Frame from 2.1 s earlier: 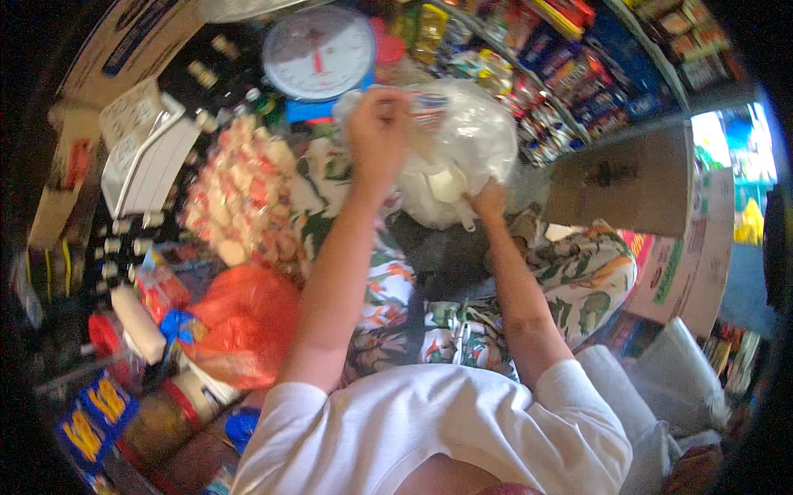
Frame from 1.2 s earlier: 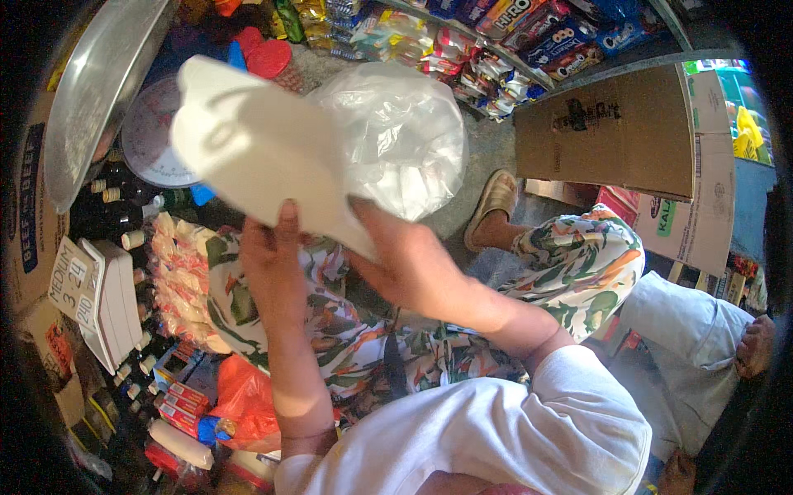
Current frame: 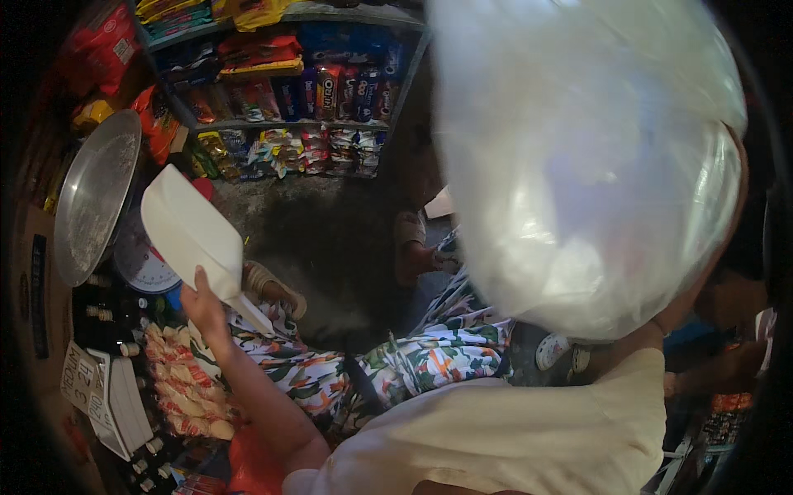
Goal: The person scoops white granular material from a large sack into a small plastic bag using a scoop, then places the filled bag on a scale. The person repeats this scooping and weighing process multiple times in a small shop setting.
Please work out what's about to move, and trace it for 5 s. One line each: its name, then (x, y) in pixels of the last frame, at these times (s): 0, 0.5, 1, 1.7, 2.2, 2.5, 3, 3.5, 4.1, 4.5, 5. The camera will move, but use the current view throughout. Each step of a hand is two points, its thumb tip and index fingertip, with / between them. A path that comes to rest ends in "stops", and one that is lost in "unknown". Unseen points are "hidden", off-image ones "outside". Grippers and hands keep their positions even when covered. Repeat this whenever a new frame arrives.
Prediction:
large translucent plastic sack: (585, 167) (588, 37) (565, 60) (594, 94) hidden hidden hidden hidden hidden hidden hidden
white plastic scoop: (196, 238) (211, 232) (246, 216) (96, 137) (97, 199) stops
small clear bag with red label: hidden hidden hidden (122, 281) (87, 229) (35, 260) (83, 397) hidden hidden hidden hidden
left hand: (194, 267)/(195, 259) (204, 264)/(207, 262) (230, 248)/(240, 258) (39, 206)/(68, 185) (54, 202)/(48, 191) unknown
right hand: (688, 109)/(682, 106) (680, 76)/(682, 80) (610, 64)/(633, 57) (159, 133)/(165, 144) (110, 186)/(125, 187) (210, 201)/(196, 177) (364, 243)/(354, 233) (347, 260)/(336, 240) (379, 286)/(365, 266) (379, 288)/(369, 276) (385, 281)/(377, 275)

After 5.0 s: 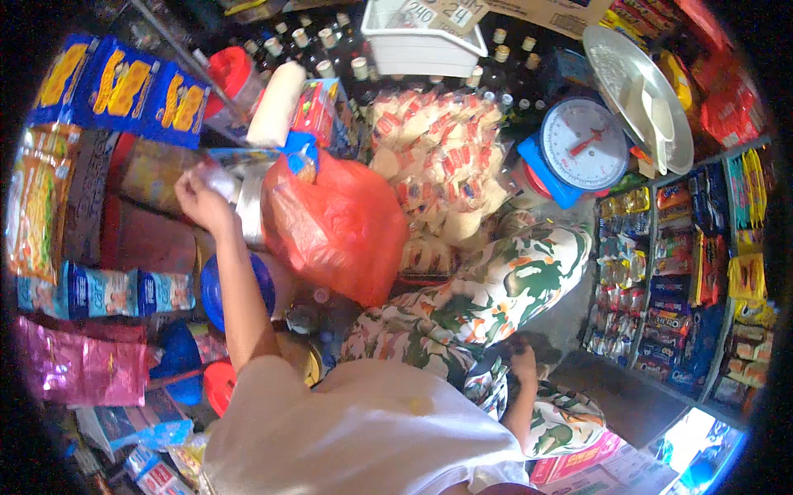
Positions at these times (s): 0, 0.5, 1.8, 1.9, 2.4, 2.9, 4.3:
brown graham cracker pack: hidden hidden outside (661, 476) outside outside (540, 191)
left hand: (194, 168)/(197, 168) outside (540, 230)/(555, 190) (537, 237)/(554, 196) (526, 220)/(543, 185) (523, 220)/(533, 183) (492, 212)/(502, 191)
right hand: (512, 349)/(516, 341) (497, 353)/(505, 348) outside (649, 479)/(660, 466) outside outside (603, 419)/(627, 419)

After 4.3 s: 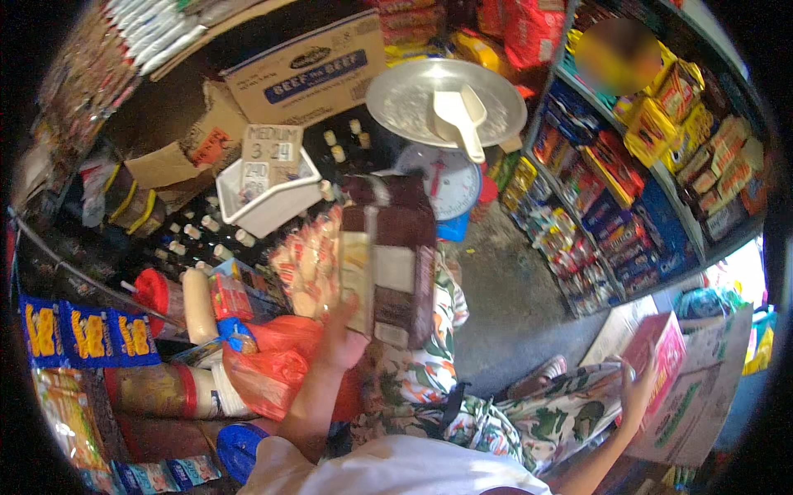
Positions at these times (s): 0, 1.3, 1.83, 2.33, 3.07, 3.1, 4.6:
brown graham cracker pack: (387, 260) (249, 281) (205, 375) (237, 443) (230, 391) (232, 383) (498, 264)
left hand: (355, 303)/(363, 280) (263, 310)/(276, 277) (200, 399)/(172, 373) (278, 465)/(242, 441) (268, 421)/(198, 405) (271, 411)/(198, 394) (465, 236)/(507, 242)
right hand: (623, 364)/(648, 344) (614, 341)/(630, 332) (599, 322)/(614, 311) (597, 320)/(611, 310) (599, 321)/(612, 309) (598, 321)/(612, 310) (524, 356)/(561, 321)

